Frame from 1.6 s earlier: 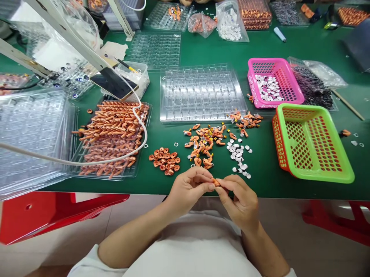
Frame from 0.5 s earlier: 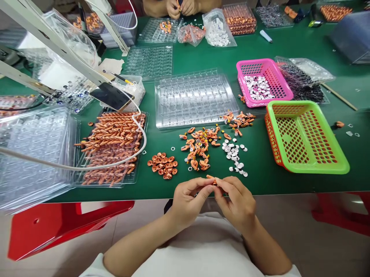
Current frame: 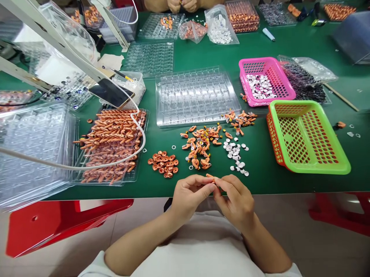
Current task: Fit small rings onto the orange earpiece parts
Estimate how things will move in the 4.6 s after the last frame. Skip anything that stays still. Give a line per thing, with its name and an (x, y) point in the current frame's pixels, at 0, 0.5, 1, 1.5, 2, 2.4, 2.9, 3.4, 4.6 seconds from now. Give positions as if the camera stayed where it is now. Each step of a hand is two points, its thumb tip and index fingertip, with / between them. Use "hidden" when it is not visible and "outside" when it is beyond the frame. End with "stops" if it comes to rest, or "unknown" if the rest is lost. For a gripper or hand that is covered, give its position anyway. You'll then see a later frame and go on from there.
left hand: (215, 185)/(213, 182) (211, 177)/(208, 182) (210, 176)/(207, 181) (210, 176)/(207, 180) (210, 177)/(208, 180) (209, 181)/(209, 179) (206, 179)/(207, 178) (207, 179)/(207, 178) (209, 185)/(208, 183)
right hand: (216, 187)/(214, 181) (212, 184)/(210, 181) (211, 184)/(210, 181) (209, 185)/(209, 181) (211, 185)/(210, 180) (213, 187)/(210, 184) (210, 187)/(208, 181) (210, 186)/(207, 175) (214, 187)/(207, 178)

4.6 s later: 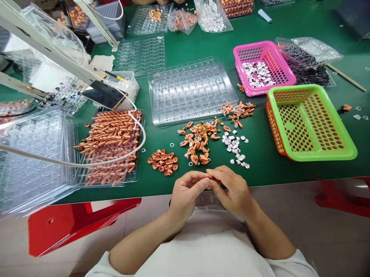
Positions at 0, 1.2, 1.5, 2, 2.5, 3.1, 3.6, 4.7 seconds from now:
small orange earpiece part: (210, 177) (211, 186) (212, 185) (213, 180) (211, 178) (217, 183) (218, 184) (216, 187)
left hand: (208, 180)/(207, 178) (217, 193)/(211, 178) (217, 193)/(210, 177) (217, 190)/(211, 181) (215, 189)/(213, 184) (213, 189)/(208, 173) (209, 186)/(219, 185) (219, 200)/(215, 183)
right hand: (213, 182)/(206, 173) (215, 194)/(210, 179) (214, 190)/(209, 178) (217, 186)/(210, 172) (215, 187)/(207, 172) (218, 186)/(210, 178) (223, 188)/(214, 180) (218, 190)/(214, 181)

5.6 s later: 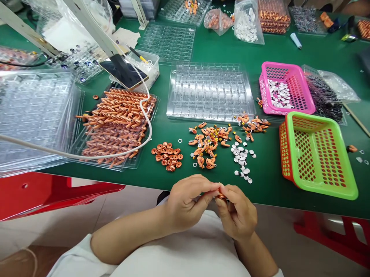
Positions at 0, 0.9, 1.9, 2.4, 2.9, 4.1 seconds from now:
small orange earpiece part: (221, 195) (218, 197) (225, 178) (224, 180) stops
left hand: (216, 193)/(224, 190) (221, 207)/(223, 193) (225, 175)/(222, 178) (226, 184)/(223, 181) (228, 185)/(223, 184) (225, 177)/(226, 184)
right hand: (220, 200)/(220, 188) (217, 203)/(219, 191) (229, 175)/(228, 184) (230, 179)/(225, 186) (230, 183)/(226, 179) (227, 185)/(226, 177)

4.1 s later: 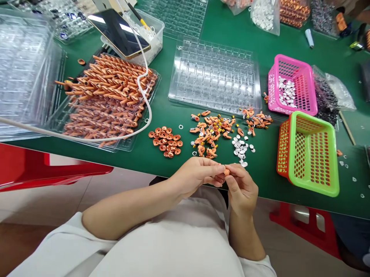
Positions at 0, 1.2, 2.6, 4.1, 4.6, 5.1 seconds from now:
left hand: (229, 168)/(227, 175) (229, 173)/(225, 178) (230, 173)/(226, 178) (225, 174)/(221, 177) (227, 174)/(223, 173) (221, 177)/(227, 174)

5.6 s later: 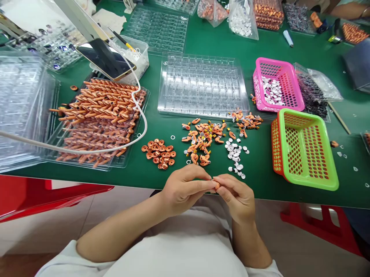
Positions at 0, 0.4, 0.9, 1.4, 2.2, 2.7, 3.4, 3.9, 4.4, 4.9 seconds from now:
small orange earpiece part: (216, 185) (216, 186) (214, 187) (214, 186) (214, 189) (213, 188) (212, 185) (212, 187) (213, 182) (217, 177)
left hand: (211, 188)/(221, 188) (210, 191)/(221, 190) (207, 192)/(219, 191) (206, 190)/(218, 190) (205, 192)/(216, 190) (204, 192)/(215, 191) (206, 190)/(215, 189) (205, 193)/(215, 192) (208, 186)/(216, 186) (213, 182)/(219, 178)
right hand: (218, 189)/(216, 181) (218, 190)/(215, 182) (215, 192)/(213, 182) (216, 191)/(210, 182) (215, 196)/(213, 184) (213, 192)/(211, 184) (212, 192)/(211, 182) (213, 193)/(211, 185) (214, 188)/(211, 180) (218, 182)/(216, 172)

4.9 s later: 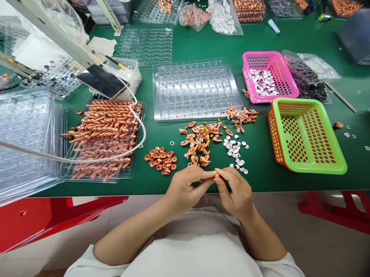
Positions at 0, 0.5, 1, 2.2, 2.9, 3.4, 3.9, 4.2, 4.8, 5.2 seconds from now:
small orange earpiece part: (217, 175) (219, 175) (219, 179) (217, 185) (216, 185) (214, 177) (212, 177) (211, 175) (215, 186) (214, 185)
left hand: (213, 181)/(219, 176) (217, 181)/(219, 175) (216, 185)/(222, 181) (211, 193)/(219, 188) (206, 189)/(216, 184) (210, 182)/(218, 177) (214, 177)/(209, 174) (216, 182)/(205, 172) (215, 192)/(207, 184) (212, 189)/(215, 191)
right hand: (219, 180)/(215, 171) (221, 180)/(216, 170) (222, 184)/(218, 175) (220, 189)/(214, 182) (219, 190)/(214, 181) (218, 184)/(213, 173) (218, 185)/(210, 173) (220, 184)/(214, 179) (218, 191)/(217, 184) (218, 190)/(216, 184)

